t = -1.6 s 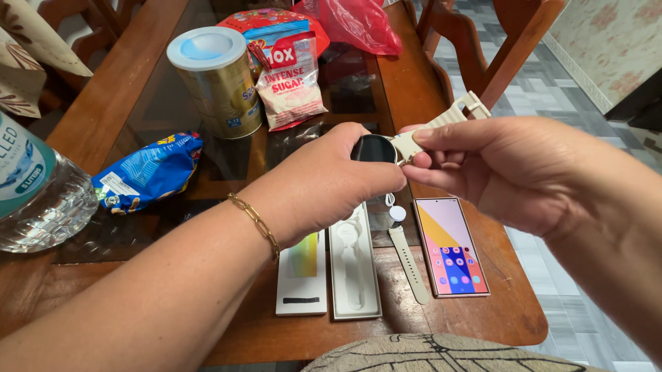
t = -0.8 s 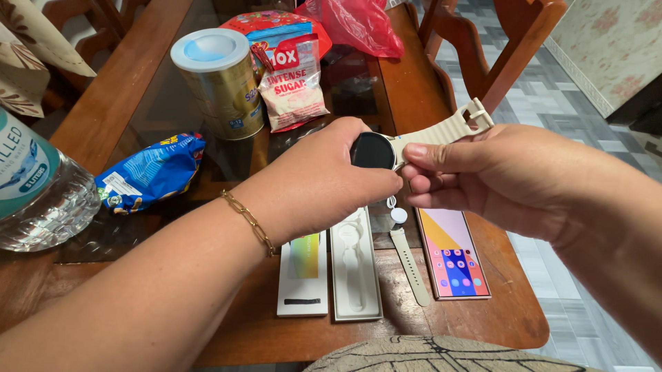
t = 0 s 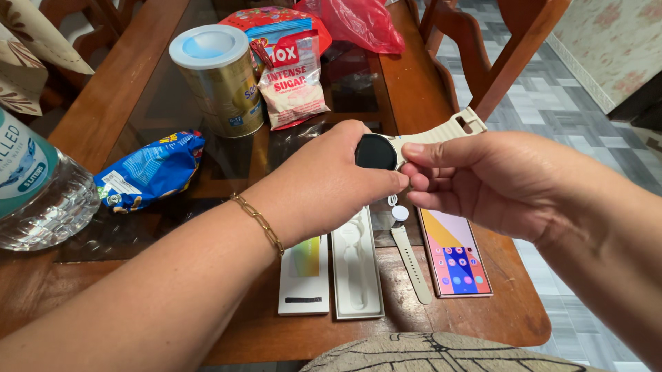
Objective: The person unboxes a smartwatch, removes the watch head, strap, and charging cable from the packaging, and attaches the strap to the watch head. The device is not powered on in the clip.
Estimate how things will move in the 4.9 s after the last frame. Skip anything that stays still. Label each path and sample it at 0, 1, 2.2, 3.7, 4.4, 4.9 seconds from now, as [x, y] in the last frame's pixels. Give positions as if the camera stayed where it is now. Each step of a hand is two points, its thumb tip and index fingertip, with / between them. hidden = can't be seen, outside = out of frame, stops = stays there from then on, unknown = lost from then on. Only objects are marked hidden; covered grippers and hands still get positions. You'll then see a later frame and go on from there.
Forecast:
round black smartwatch head: [376, 154] [378, 158] [380, 167] [383, 135] [387, 121] [388, 115]
cream watch strap with buckle: [440, 134] [446, 133] [419, 98] [450, 92] [460, 87] [475, 82]
left hand: [400, 178]/[378, 164] [411, 184]/[389, 190] [380, 123]/[416, 178] [398, 127]/[386, 141] [399, 117]/[384, 127] [401, 120]/[391, 115]
right hand: [414, 146]/[401, 159] [417, 152]/[407, 164] [420, 129]/[409, 147] [421, 110]/[411, 122] [423, 105]/[417, 113] [432, 96]/[425, 114]

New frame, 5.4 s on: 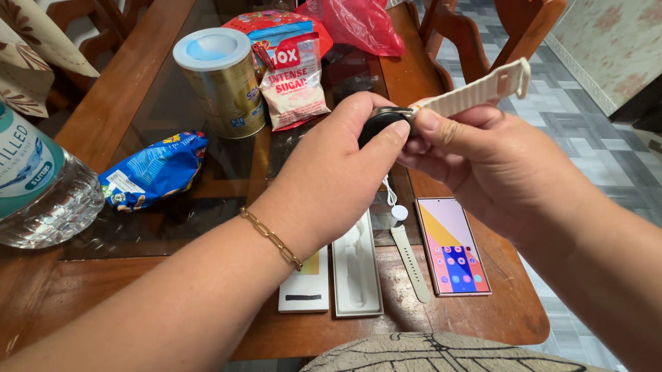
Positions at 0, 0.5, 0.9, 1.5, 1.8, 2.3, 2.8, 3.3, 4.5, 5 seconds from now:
round black smartwatch head: [386, 125] [389, 134] [388, 133] [390, 114] [395, 111] [400, 112] [398, 113] [393, 103] [385, 111] [383, 135]
cream watch strap with buckle: [472, 94] [451, 112] [450, 114] [461, 82] [456, 83] [457, 88] [440, 100] [470, 78] [448, 93] [425, 128]
left hand: [400, 129]/[398, 125] [403, 136]/[387, 140] [400, 135]/[385, 142] [411, 89]/[405, 114] [417, 87]/[409, 106] [413, 83]/[417, 105] [415, 84]/[407, 111] [418, 93]/[399, 96] [404, 109]/[387, 106] [399, 138]/[384, 133]
right hand: [430, 111]/[409, 119] [418, 122]/[423, 129] [416, 123]/[418, 128] [447, 92]/[429, 99] [454, 89]/[427, 98] [459, 87]/[431, 97] [447, 98]/[414, 110] [448, 84]/[431, 102] [431, 102]/[422, 110] [420, 132]/[407, 143]

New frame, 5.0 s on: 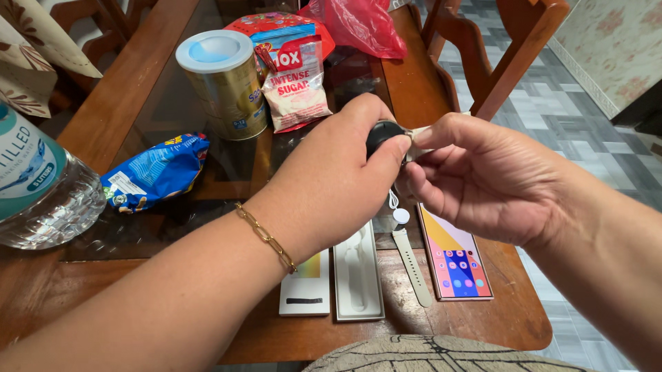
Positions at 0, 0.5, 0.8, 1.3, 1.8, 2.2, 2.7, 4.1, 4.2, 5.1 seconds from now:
round black smartwatch head: [386, 141] [385, 150] [386, 151] [387, 153] [384, 153] [386, 121] [384, 123] [390, 124] [390, 125] [383, 138]
cream watch strap with buckle: [427, 133] [424, 151] [425, 152] [425, 153] [419, 149] [461, 96] [469, 94] [473, 95] [471, 96] [463, 96]
left hand: [401, 144]/[386, 138] [402, 153]/[387, 149] [403, 154]/[388, 149] [402, 159]/[388, 150] [399, 158]/[384, 148] [404, 116]/[385, 117] [402, 108]/[390, 115] [410, 117]/[396, 115] [409, 118]/[394, 117] [398, 108]/[396, 128]
right hand: [422, 138]/[409, 148] [415, 148]/[409, 159] [416, 150]/[407, 159] [416, 152]/[408, 160] [413, 151]/[414, 154] [428, 108]/[425, 116] [444, 105]/[426, 113] [446, 115]/[430, 122] [446, 115]/[428, 122] [437, 105]/[420, 119]

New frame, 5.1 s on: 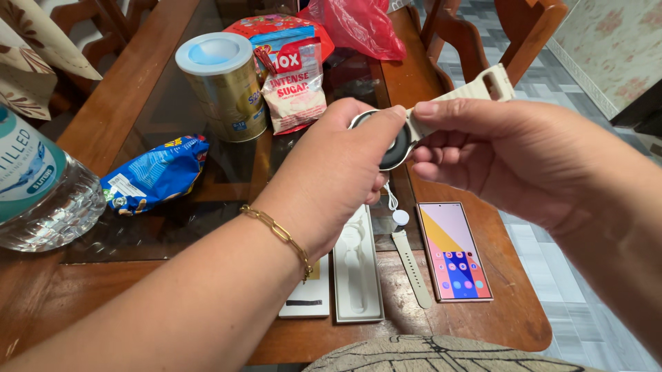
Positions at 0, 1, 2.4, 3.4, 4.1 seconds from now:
round black smartwatch head: [383, 139] [389, 117] [389, 148] [383, 144] [384, 126]
cream watch strap with buckle: [462, 97] [484, 93] [450, 115] [439, 117] [425, 116]
left hand: [398, 109]/[396, 129] [416, 115]/[397, 106] [393, 130]/[393, 147] [384, 124]/[407, 141] [374, 105]/[409, 119]
right hand: [437, 106]/[419, 120] [438, 110]/[419, 105] [432, 126]/[416, 134] [433, 123]/[416, 130] [439, 126]/[414, 125]

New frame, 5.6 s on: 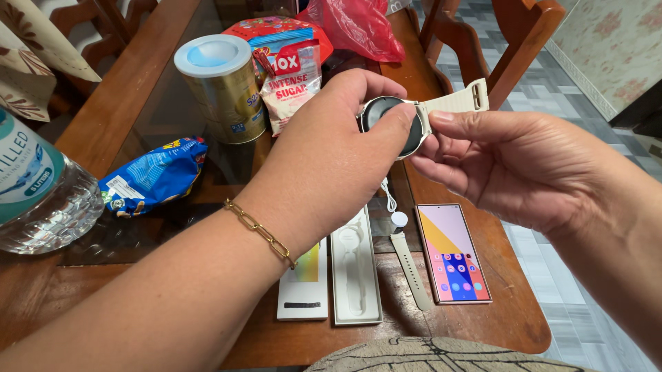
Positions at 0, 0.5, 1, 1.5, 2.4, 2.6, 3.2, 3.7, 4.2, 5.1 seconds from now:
round black smartwatch head: [392, 128] [393, 131] [391, 132] [388, 134] [377, 136] [375, 137] [377, 138] [381, 135] [391, 122] [398, 122]
cream watch strap with buckle: [453, 103] [457, 103] [463, 93] [459, 102] [440, 111] [440, 109] [437, 118] [448, 110] [466, 91] [471, 87]
left hand: [409, 110]/[398, 97] [405, 117]/[390, 104] [401, 117]/[385, 102] [400, 125]/[384, 110] [388, 128]/[367, 99] [388, 124]/[368, 101] [391, 121]/[385, 115] [391, 126]/[388, 104] [402, 117]/[393, 85] [413, 120]/[404, 76]
right hand: [443, 113]/[421, 115] [440, 118]/[432, 123] [437, 115]/[440, 116] [427, 121]/[429, 122] [436, 133]/[432, 137] [441, 134]/[439, 140] [426, 134]/[411, 147] [427, 130]/[406, 146] [432, 101]/[415, 114] [440, 102]/[437, 117]

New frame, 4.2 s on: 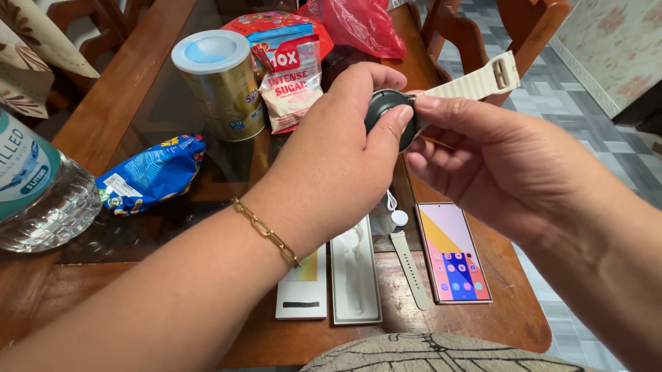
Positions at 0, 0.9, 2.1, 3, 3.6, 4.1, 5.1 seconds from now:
round black smartwatch head: [391, 119] [399, 119] [379, 119] [387, 144] [384, 163] [426, 194] [437, 195]
cream watch strap with buckle: [468, 87] [473, 82] [451, 97] [438, 104] [435, 109] [439, 126] [438, 137]
left hand: [402, 114]/[394, 81] [413, 116]/[405, 71] [414, 143]/[383, 78] [408, 140]/[405, 117] [402, 154]/[402, 133] [429, 191]/[429, 173] [441, 199]/[446, 165]
right hand: [433, 97]/[416, 111] [441, 99]/[438, 114] [450, 98]/[442, 110] [443, 103]/[430, 112] [481, 60]/[445, 89] [449, 76]/[433, 98] [436, 110]/[427, 126]

